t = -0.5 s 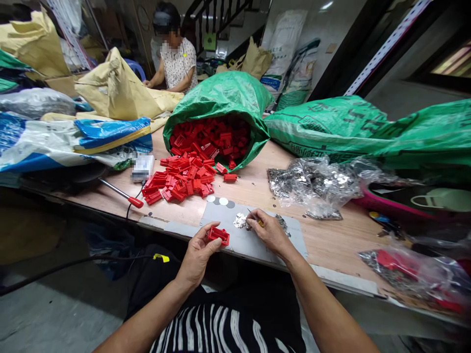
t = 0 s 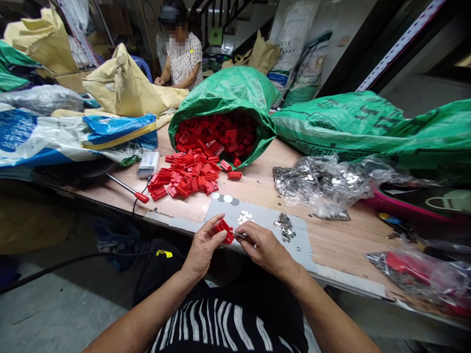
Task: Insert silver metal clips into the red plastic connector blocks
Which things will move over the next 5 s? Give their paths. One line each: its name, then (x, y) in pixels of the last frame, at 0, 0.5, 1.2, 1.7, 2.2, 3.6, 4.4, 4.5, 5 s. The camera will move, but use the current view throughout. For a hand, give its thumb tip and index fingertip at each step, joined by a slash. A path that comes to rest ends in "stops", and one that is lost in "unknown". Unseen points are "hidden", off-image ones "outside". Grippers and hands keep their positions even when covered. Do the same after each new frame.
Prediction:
red plastic connector block: (224, 231) (227, 233) (224, 233) (223, 232) (224, 234) (224, 247) hidden hidden hidden
small yellow-handled screwdriver: (244, 237) (246, 234) (238, 239) (237, 237) (233, 240) (236, 244) (234, 232) (234, 231) (233, 224)
left hand: (226, 231)/(223, 213) (228, 235)/(228, 218) (230, 240)/(234, 222) (229, 239)/(233, 224) (228, 239)/(232, 226) (221, 238)/(224, 241) (218, 252)/(215, 247) (218, 252)/(218, 249) (216, 235)/(221, 230)
right hand: (241, 238)/(233, 239) (242, 237)/(237, 233) (240, 240)/(232, 237) (240, 240)/(233, 238) (237, 240)/(231, 240) (237, 244)/(226, 242) (215, 199)/(205, 193) (216, 196)/(207, 193) (227, 228)/(221, 227)

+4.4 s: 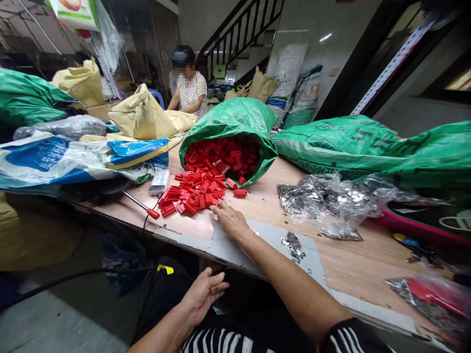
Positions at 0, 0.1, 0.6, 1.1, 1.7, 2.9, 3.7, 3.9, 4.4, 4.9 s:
red plastic connector block: hidden hidden (223, 239) (235, 269) (231, 262) (240, 261) (232, 258) stops
small yellow-handled screwdriver: (241, 251) (241, 249) (239, 242) (275, 247) (271, 239) (258, 259) (292, 238) (289, 238) (287, 240) (259, 258)
left hand: (225, 273)/(222, 268) (225, 272)/(225, 269) (223, 253)/(227, 249) (240, 275)/(233, 261) (238, 269)/(231, 254) (245, 268)/(241, 247) (236, 264)/(231, 246) (238, 263)/(232, 248) (239, 265)/(233, 250) (243, 264)/(239, 247)
right hand: (221, 216)/(211, 210) (222, 213)/(213, 210) (233, 246)/(228, 245) (268, 248)/(265, 246) (264, 240)/(265, 242) (246, 262)/(250, 262) (287, 237)/(284, 236) (282, 237)/(281, 237) (279, 239)/(277, 239) (253, 259)/(250, 260)

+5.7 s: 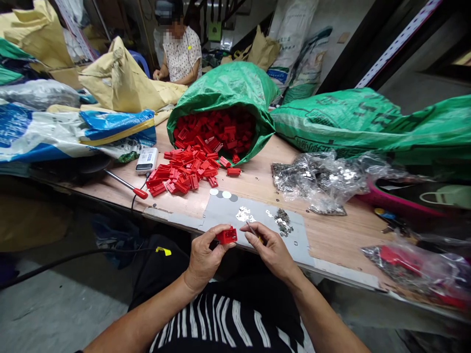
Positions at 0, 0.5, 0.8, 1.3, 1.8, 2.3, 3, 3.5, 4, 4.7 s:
red plastic connector block: (227, 236) (229, 242) (227, 232) (222, 227) (222, 227) (221, 228) (223, 228) (216, 231) (221, 240) (221, 250)
small yellow-handled screwdriver: (253, 231) (247, 234) (247, 229) (237, 233) (232, 232) (236, 231) (230, 233) (240, 232) (233, 241) (233, 252)
left hand: (232, 243)/(230, 226) (235, 246)/(234, 231) (231, 237)/(232, 224) (226, 233)/(231, 218) (225, 233)/(231, 220) (225, 233)/(230, 220) (224, 234)/(232, 219) (226, 237)/(223, 226) (217, 230)/(221, 233) (217, 241)/(214, 249)
right hand: (245, 234)/(240, 233) (236, 237)/(241, 237) (240, 230)/(238, 229) (237, 235)/(233, 234) (236, 235)/(229, 235) (236, 234)/(231, 232) (233, 235)/(225, 234) (239, 236)/(232, 232) (232, 248)/(222, 231) (222, 258)/(221, 248)

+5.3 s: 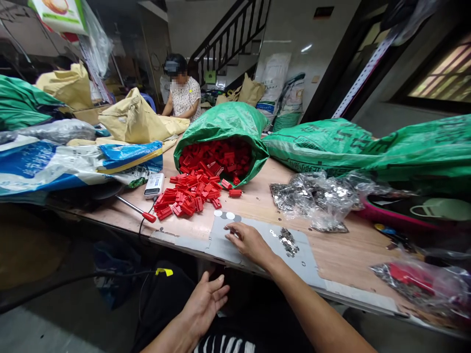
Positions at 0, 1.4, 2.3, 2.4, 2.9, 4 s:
red plastic connector block: hidden (222, 276) (229, 269) (228, 268) (230, 269) (231, 275)
small yellow-handled screwdriver: (233, 231) (264, 257) (274, 228) (268, 236) (249, 259) (249, 264)
left hand: (223, 274)/(210, 269) (228, 272)/(225, 263) (235, 275)/(230, 258) (236, 275)/(229, 259) (227, 263)/(229, 245) (226, 268)/(236, 256)
right hand: (228, 235)/(223, 229) (256, 256)/(254, 258) (268, 231)/(268, 231) (261, 238)/(262, 239) (243, 262)/(240, 262) (241, 266)/(234, 264)

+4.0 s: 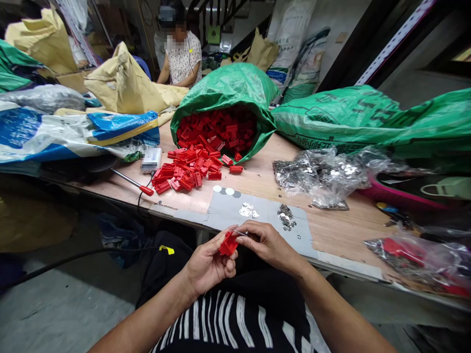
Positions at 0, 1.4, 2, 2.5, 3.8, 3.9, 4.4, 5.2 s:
red plastic connector block: (228, 244) (233, 244) (237, 251) (227, 237) (228, 228) (229, 228) (232, 229) (227, 225)
small yellow-handled screwdriver: (247, 235) (253, 237) (252, 241) (261, 214) (247, 233) (247, 233) (249, 231) (247, 223)
left hand: (224, 238)/(235, 229) (238, 252)/(242, 237) (238, 258)/(241, 243) (227, 239)/(225, 219) (229, 227)/(228, 210) (229, 228)/(228, 210) (233, 231)/(233, 215) (233, 232)/(231, 220)
right hand: (239, 237)/(232, 235) (241, 241)/(245, 237) (245, 251)/(247, 245) (257, 216)/(255, 216) (239, 236)/(237, 239) (239, 236)/(237, 238) (240, 234)/(243, 235) (246, 227)/(239, 224)

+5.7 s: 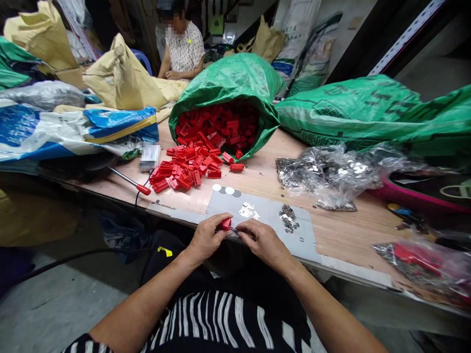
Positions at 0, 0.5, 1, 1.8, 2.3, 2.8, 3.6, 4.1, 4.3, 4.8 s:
red plastic connector block: (224, 225) (225, 225) (218, 225) (224, 235) (222, 235) (224, 248) hidden hidden hidden hidden
red plastic connector block: (237, 167) (237, 167) (237, 167) (237, 167) (237, 167) (237, 167) (237, 167) (240, 170) (241, 170) (225, 241)
small yellow-handled screwdriver: (239, 230) (233, 230) (242, 227) (239, 235) (237, 235) (243, 219) hidden hidden hidden (238, 248)
left hand: (229, 231)/(234, 215) (229, 231)/(233, 217) (227, 230)/(224, 218) (218, 225)/(227, 228) (217, 225)/(226, 227) (221, 237)/(222, 241) (217, 248)/(219, 240) (231, 253)/(235, 247) (226, 252)/(230, 245) (228, 248)/(222, 226)
right hand: (241, 232)/(234, 231) (239, 233)/(232, 233) (245, 233)/(237, 228) (238, 243)/(229, 227) (235, 240)/(228, 226) (245, 223)/(236, 219) (243, 177)/(235, 170) (244, 182)/(240, 168) (240, 178)/(237, 171) (229, 251)/(229, 253)

